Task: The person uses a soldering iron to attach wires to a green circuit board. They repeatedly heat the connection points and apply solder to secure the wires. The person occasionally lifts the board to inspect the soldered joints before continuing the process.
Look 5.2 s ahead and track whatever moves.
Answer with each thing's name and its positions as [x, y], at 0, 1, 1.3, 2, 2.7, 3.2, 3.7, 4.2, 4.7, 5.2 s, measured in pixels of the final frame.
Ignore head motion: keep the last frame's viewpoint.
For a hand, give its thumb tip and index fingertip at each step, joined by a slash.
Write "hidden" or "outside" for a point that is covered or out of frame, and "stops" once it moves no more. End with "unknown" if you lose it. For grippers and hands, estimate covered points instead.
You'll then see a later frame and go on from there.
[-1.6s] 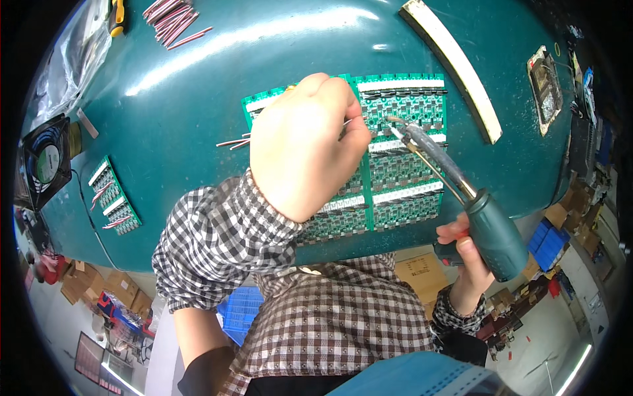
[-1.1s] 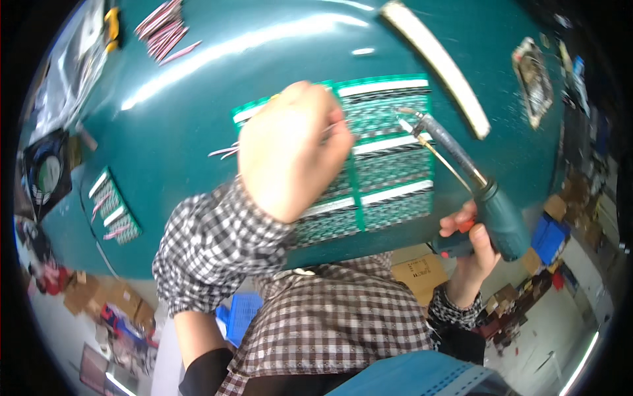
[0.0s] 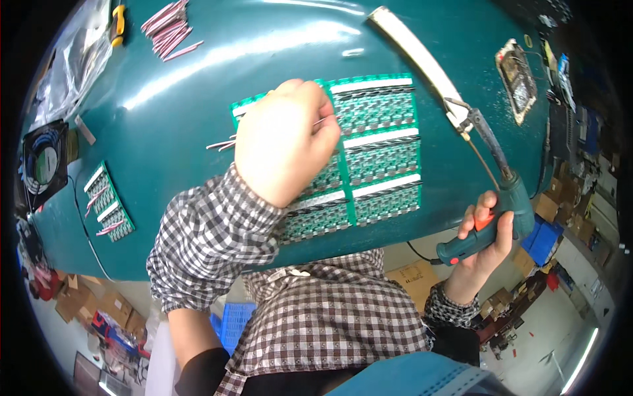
green soldering gun: [511, 188] [450, 193] [449, 194] [447, 196] [444, 195] [451, 195] [450, 191] [494, 194] [481, 202] [565, 245]
short red and white wire: [319, 122] hidden hidden hidden hidden hidden hidden [356, 144] hidden hidden
right hand: [512, 213]/[489, 197] [424, 233]/[439, 200] [420, 231]/[434, 209] [414, 235]/[435, 212] [412, 235]/[436, 208] [418, 233]/[437, 213] [422, 230]/[439, 206] [497, 227]/[467, 209] [481, 234]/[452, 217] [547, 258]/[543, 233]

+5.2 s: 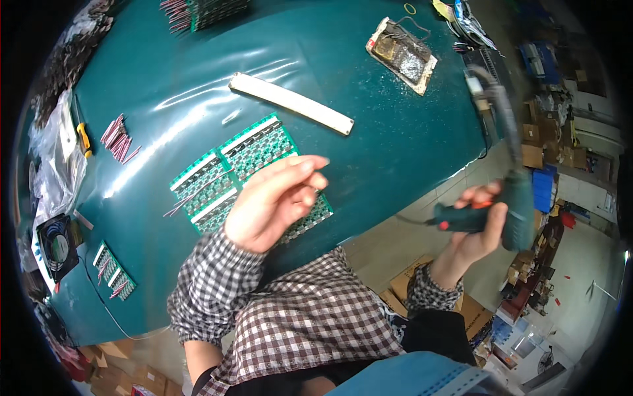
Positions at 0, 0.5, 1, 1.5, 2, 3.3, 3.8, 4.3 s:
green soldering gun: [515, 184] [471, 125] [382, 154] [368, 158] [364, 175] [362, 187] [366, 180] [365, 188]
left hand: [305, 162]/[323, 162] [227, 178]/[222, 167] [235, 172]/[230, 168] [243, 168]/[240, 165] [245, 167]/[240, 165] unknown
right hand: [498, 207]/[485, 185] [469, 146]/[464, 141] [395, 179]/[376, 170] [370, 191]/[364, 178] [358, 212]/[361, 186] [347, 230]/[357, 203] [352, 224]/[365, 190] [349, 229]/[364, 193]

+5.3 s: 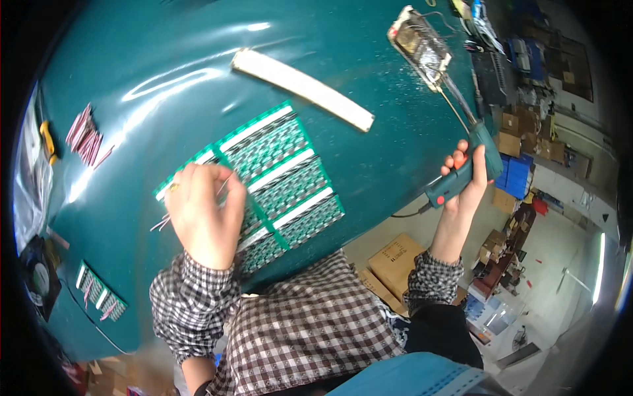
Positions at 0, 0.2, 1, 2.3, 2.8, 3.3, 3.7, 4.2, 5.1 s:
green soldering gun: [480, 136] [482, 126] [474, 158] [362, 191] [364, 185] [363, 186] [364, 186] [368, 185] [371, 181]
right hand: [480, 148]/[460, 145] [481, 136]/[465, 135] [480, 178]/[454, 172] [360, 230]/[357, 207] [363, 225]/[358, 203] [362, 223]/[358, 202] [363, 226]/[359, 202] [366, 223]/[361, 201] [372, 219]/[362, 192]

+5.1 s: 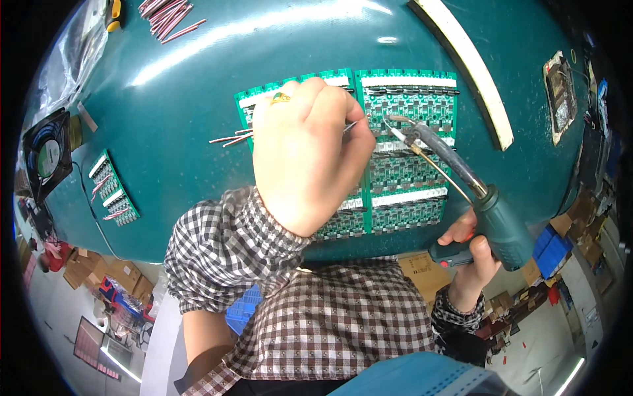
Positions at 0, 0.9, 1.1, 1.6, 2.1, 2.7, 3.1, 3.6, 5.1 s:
green soldering gun: [489, 200] [515, 185] [516, 181] [515, 182] [512, 185] [514, 184] [515, 181] [515, 181] [535, 194]
short red and white wire: [352, 125] [365, 117] [349, 124] [347, 126] [339, 128] [348, 123] [343, 125] [355, 121] outside
left hand: [351, 123]/[350, 120] [344, 135]/[355, 124] [339, 163]/[364, 131] [343, 168]/[363, 128] [326, 166]/[358, 127] [329, 169]/[372, 128] [334, 162]/[358, 127] [331, 132]/[336, 126] unknown
right hand: [477, 241]/[469, 205] [514, 218]/[487, 196] [518, 215]/[489, 193] [516, 218]/[488, 194] [513, 222]/[483, 198] [517, 220]/[487, 195] [517, 218]/[487, 193] [516, 217]/[488, 196] [542, 207]/[532, 190]

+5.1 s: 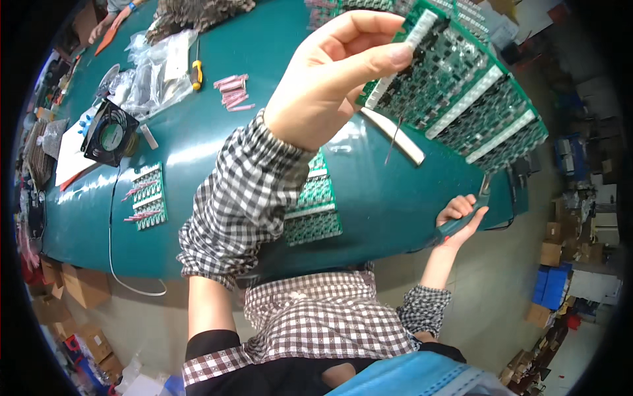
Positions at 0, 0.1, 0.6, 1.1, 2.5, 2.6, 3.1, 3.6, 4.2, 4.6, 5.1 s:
green soldering gun: [479, 203] [484, 201] [482, 200] [483, 201] [434, 209] [435, 208] [453, 181] [453, 184] [438, 188] [429, 179] [428, 184]
green circuit board panel: [461, 99] [513, 73] [562, 98] [515, 109] [363, 180] stops
green circuit board panel: [315, 198] [315, 198] [315, 198] [315, 198] [315, 198] [315, 198] [315, 198] [315, 198] [315, 198] [309, 165] [311, 186]
short red and white wire: [393, 142] [422, 122] [445, 150] [430, 158] hidden hidden [329, 169] stops
short red and white wire: hidden hidden hidden hidden hidden hidden hidden [251, 123] [336, 157] [318, 151] [323, 149]
left hand: [398, 55]/[404, 26] [399, 16]/outside outside [443, 30]/[450, 17] [337, 149]/[339, 136] [337, 149]/[340, 137] [242, 117]/[239, 113] [260, 121]/[258, 120] [327, 159]/[326, 153] [317, 152]/[318, 145] [326, 151]/[326, 144]
right hand: [489, 209]/[475, 202] [489, 213]/[475, 205] [487, 209]/[474, 203] [489, 211]/[474, 205] [440, 227]/[423, 210] [439, 228]/[421, 212] [461, 202]/[438, 196] [459, 202]/[438, 198] [444, 204]/[424, 205] [438, 196]/[416, 192] [436, 200]/[417, 195]

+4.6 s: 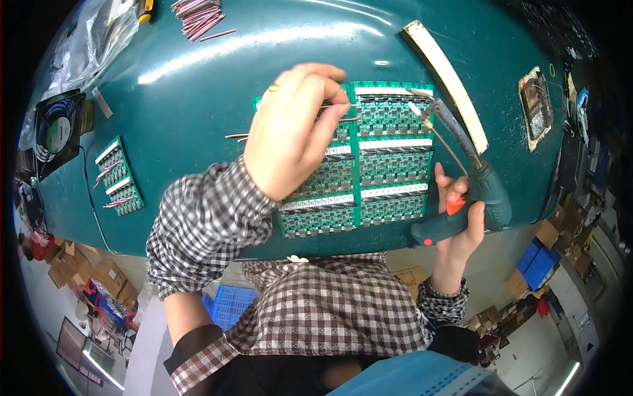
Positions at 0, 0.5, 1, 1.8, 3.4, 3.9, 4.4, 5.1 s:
green soldering gun: [482, 175] [479, 183] [495, 197] [482, 203] [468, 197] [467, 195] [465, 194] [472, 200]
green circuit board panel: [321, 176] [323, 176] [332, 196] stops
short red and white wire: [337, 106] [347, 106] [378, 108] [369, 117] stops
left hand: [336, 107]/[338, 98] [351, 107]/[353, 99] [363, 115]/[361, 113] stops
right hand: [485, 207]/[460, 182] [481, 212]/[460, 186] [490, 228]/[475, 199] [468, 235]/[465, 206] [453, 231]/[450, 214] [451, 231]/[449, 214] [450, 228]/[450, 210] [454, 234]/[456, 209]

